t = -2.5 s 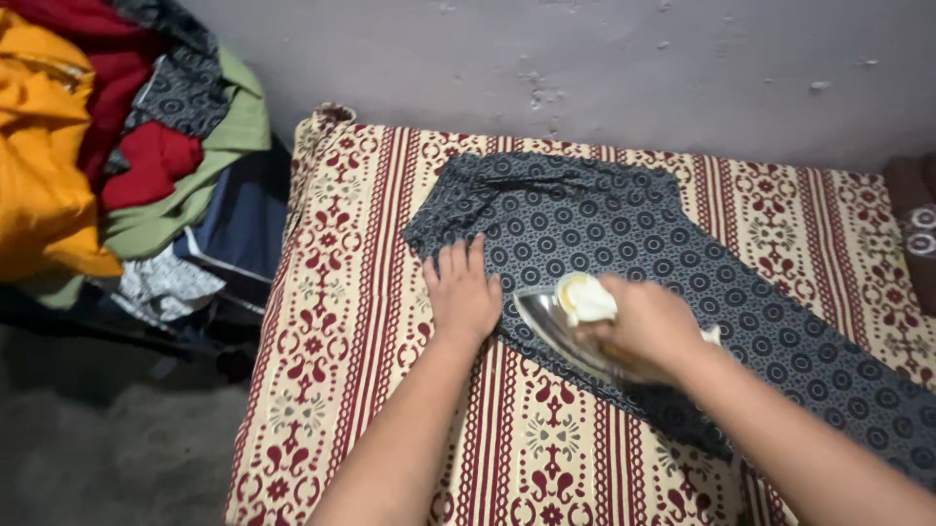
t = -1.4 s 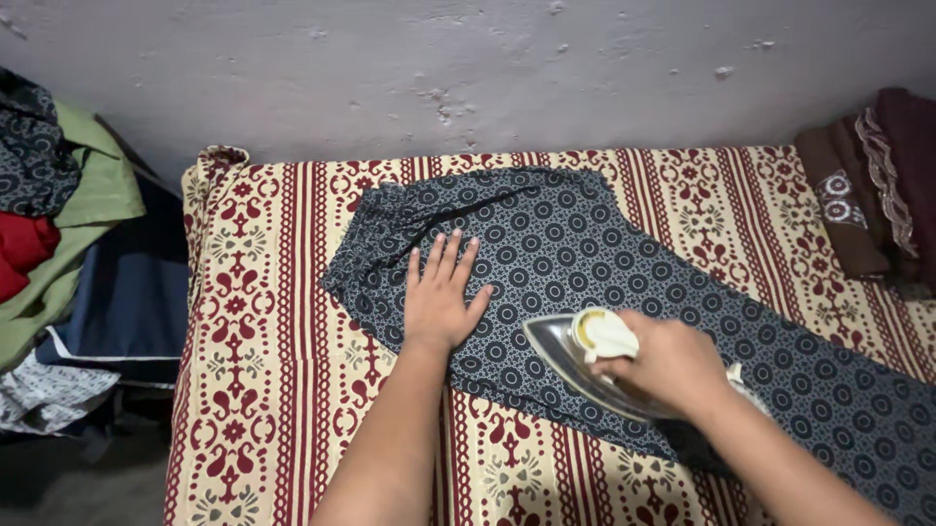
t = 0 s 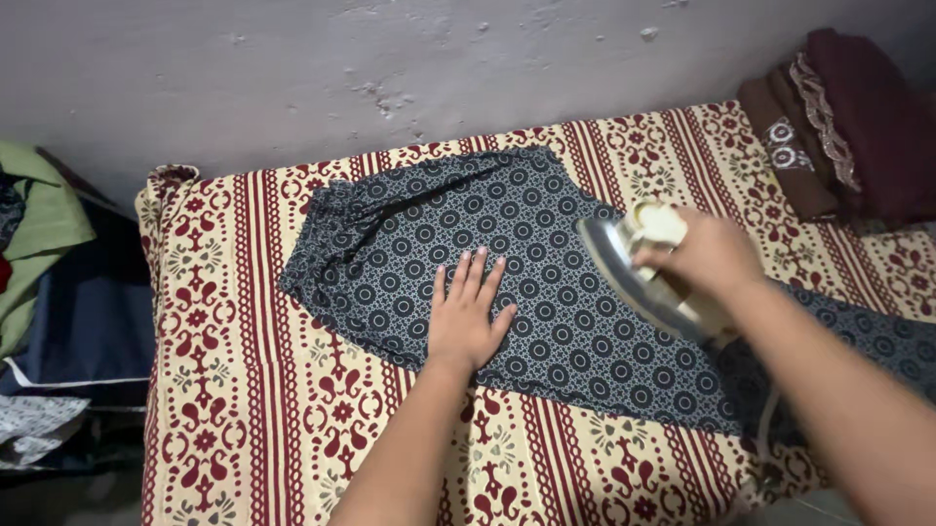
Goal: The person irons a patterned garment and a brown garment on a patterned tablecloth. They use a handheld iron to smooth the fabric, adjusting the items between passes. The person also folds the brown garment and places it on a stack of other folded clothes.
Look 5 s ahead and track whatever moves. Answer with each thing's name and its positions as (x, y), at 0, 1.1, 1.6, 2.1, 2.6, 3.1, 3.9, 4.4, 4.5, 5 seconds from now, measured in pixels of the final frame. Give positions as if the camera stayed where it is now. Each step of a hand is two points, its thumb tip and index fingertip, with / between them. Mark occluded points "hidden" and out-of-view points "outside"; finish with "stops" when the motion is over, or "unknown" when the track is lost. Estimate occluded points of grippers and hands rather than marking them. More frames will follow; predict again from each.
cream and steel clothes iron: (654, 273) (822, 318) (830, 455) outside (893, 420) (771, 310) (568, 301) (539, 259) (497, 298) (369, 295)
left hand: (513, 305)/(499, 257) (618, 338)/(608, 284) (694, 342)/(690, 283) (735, 376)/(740, 318) (722, 350)/(720, 301) (476, 325)/(461, 289) (403, 355)/(383, 319) (394, 361)/(370, 315) (380, 360)/(343, 313) (324, 351)/(267, 318)
right hand: (631, 262)/(657, 237) (798, 305)/(831, 273) (820, 457)/(835, 411) outside (875, 415)/(901, 378) (752, 298)/(769, 259) (542, 294)/(564, 265) (513, 257)/(535, 226) (477, 305)/(490, 275) (349, 299)/(366, 257)

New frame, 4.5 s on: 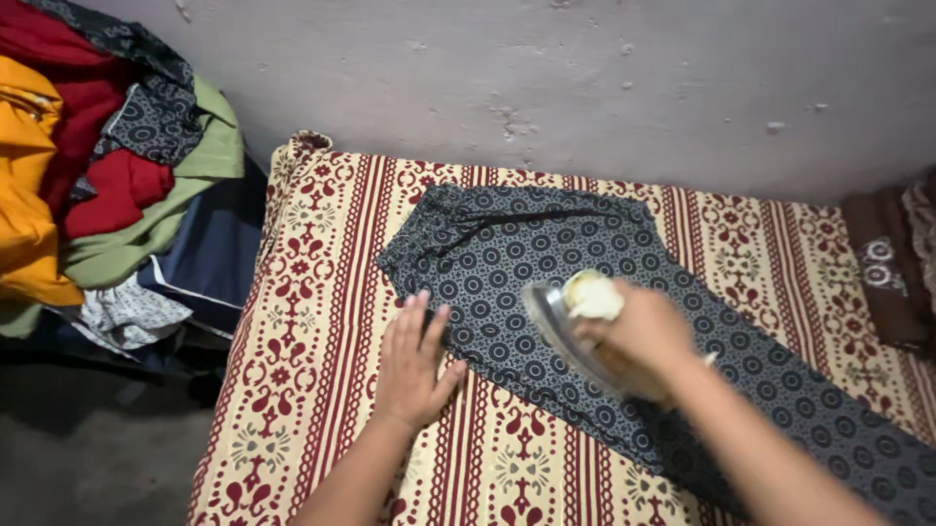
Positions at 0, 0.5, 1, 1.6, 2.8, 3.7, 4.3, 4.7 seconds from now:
cream and steel clothes iron: (592, 333) (468, 295) (515, 413) (456, 321) (717, 325) (889, 516) outside outside
left hand: (464, 357)/(443, 302) (421, 332)/(378, 285) (389, 311)/(409, 287) (301, 309)/(340, 271) (568, 353)/(562, 301) (709, 415)/(710, 359) (774, 452)/(768, 396) (642, 406)/(641, 355)
right hand: (573, 333)/(589, 309) (455, 291)/(480, 256) (516, 414)/(512, 372) (440, 324)/(461, 282) (692, 309)/(735, 276) (855, 486)/(901, 475) outside (906, 491)/outside

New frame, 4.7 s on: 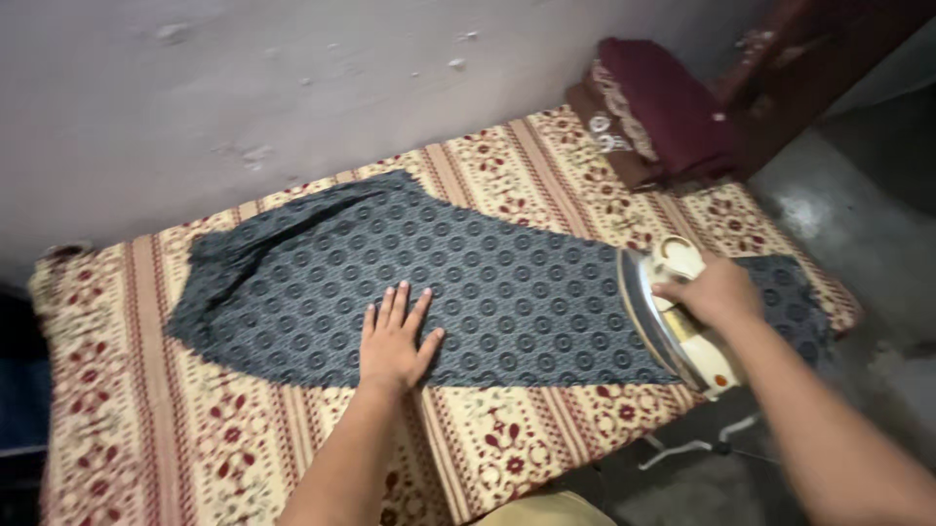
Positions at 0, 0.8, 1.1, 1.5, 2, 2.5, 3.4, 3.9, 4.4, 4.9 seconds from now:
cream and steel clothes iron: (679, 317) (324, 328) (253, 427) (82, 498) (61, 515) (48, 514) outside stops
left hand: (440, 331)/(425, 290) (125, 500)/(75, 471) outside outside outside outside (469, 355)/(451, 322) (533, 322)/(520, 290) (543, 310)/(530, 277) (557, 328)/(545, 285)
right hand: (654, 293)/(692, 265) (270, 339)/(296, 291) (181, 453)/(197, 403) outside outside/(59, 523) outside (744, 333)/(772, 299) (773, 334)/(810, 317) (784, 342)/(788, 323) (791, 263)/(825, 225)

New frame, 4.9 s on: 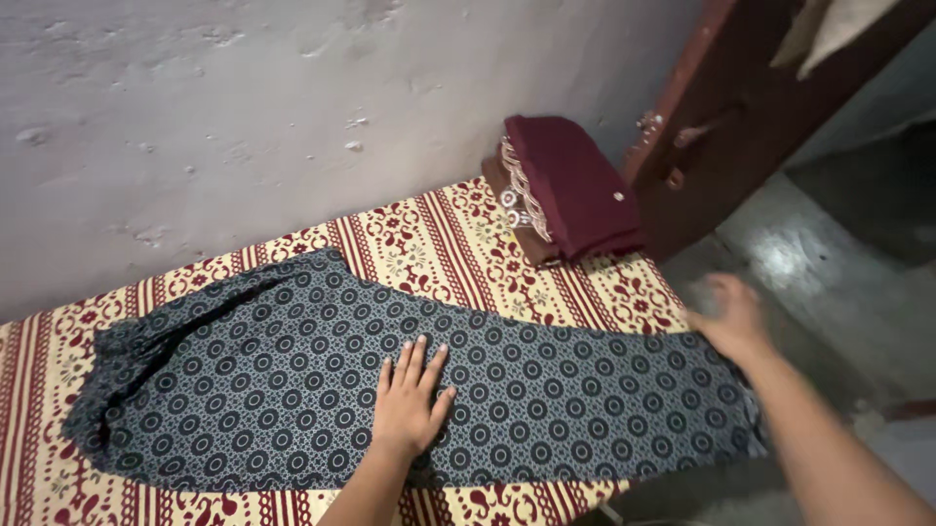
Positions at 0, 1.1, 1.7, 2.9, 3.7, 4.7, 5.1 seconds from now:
brown trousers: hidden (551, 197) (431, 220) (412, 380) (435, 399) (523, 398) (549, 397)
folded maroon cloth with lace trim: (570, 187) (592, 167) (563, 183) (569, 194) stops
left hand: (450, 389)/(440, 346) (561, 196)/(530, 210) (406, 232)/(400, 222) (342, 403)/(337, 379) (325, 404)/(314, 374) (412, 395)/(390, 352) (485, 423)/(439, 363)
right hand: (682, 314)/(710, 277) (608, 158)/(599, 143) (530, 227)/(526, 199) (494, 366)/(517, 326) (539, 392)/(565, 373) (718, 383)/(736, 378) (753, 368)/(766, 355)

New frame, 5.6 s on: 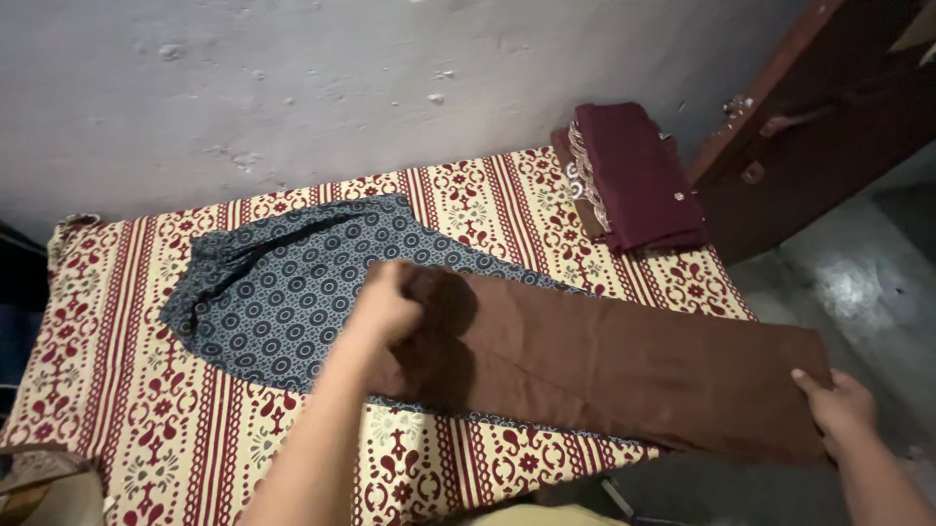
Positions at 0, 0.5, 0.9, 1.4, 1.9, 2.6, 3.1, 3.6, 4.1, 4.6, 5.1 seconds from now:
brown trousers: (578, 361) (477, 337) (462, 334) (470, 340) (382, 315) (416, 308) (426, 310) (409, 312) (428, 313) (452, 312) (453, 313)
left hand: (416, 309)/(405, 262) (180, 269)/(172, 230) (208, 283)/(201, 252) (210, 283)/(205, 298) (25, 245)/(49, 226) (209, 282)/(151, 276) (213, 287)/(172, 294) (181, 274)/(147, 274) (230, 304)/(166, 302) (301, 286)/(243, 262) (681, 373)/(712, 339)
right hand: (791, 367)/(800, 364) (748, 337)/(793, 321) (520, 354)/(533, 330) (554, 412)/(572, 387) (711, 368)/(714, 336) (583, 314)/(603, 289) (635, 402)/(652, 373) (668, 390)/(681, 384) (685, 450)/(706, 427) (768, 406)/(770, 409) (757, 388)/(755, 383)

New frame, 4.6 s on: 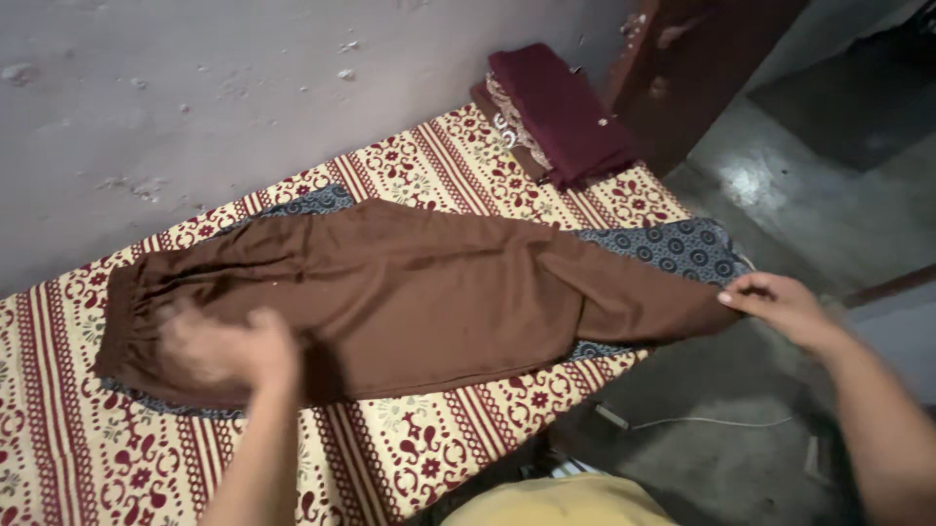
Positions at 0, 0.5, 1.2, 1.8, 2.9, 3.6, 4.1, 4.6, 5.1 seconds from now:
brown trousers: (417, 300) (420, 298) (459, 286) (452, 298) (459, 289) (397, 301) (382, 305) (364, 309) (346, 309)
left hand: (251, 317)/(177, 309) (646, 292)/(664, 253) (687, 233)/(672, 228) (595, 297)/(579, 251) (383, 359)/(343, 332) (152, 339)/(101, 369) (94, 368)/(61, 389) (180, 292)/(139, 265) (195, 279)/(132, 261)
right hand: (724, 298)/(726, 300) (712, 285)/(709, 281) (742, 271)/(728, 249) (725, 254)/(734, 243) (491, 337)/(473, 299) (343, 404)/(330, 364) (332, 397)/(305, 384) (330, 294)/(324, 275) (322, 207)/(318, 198)

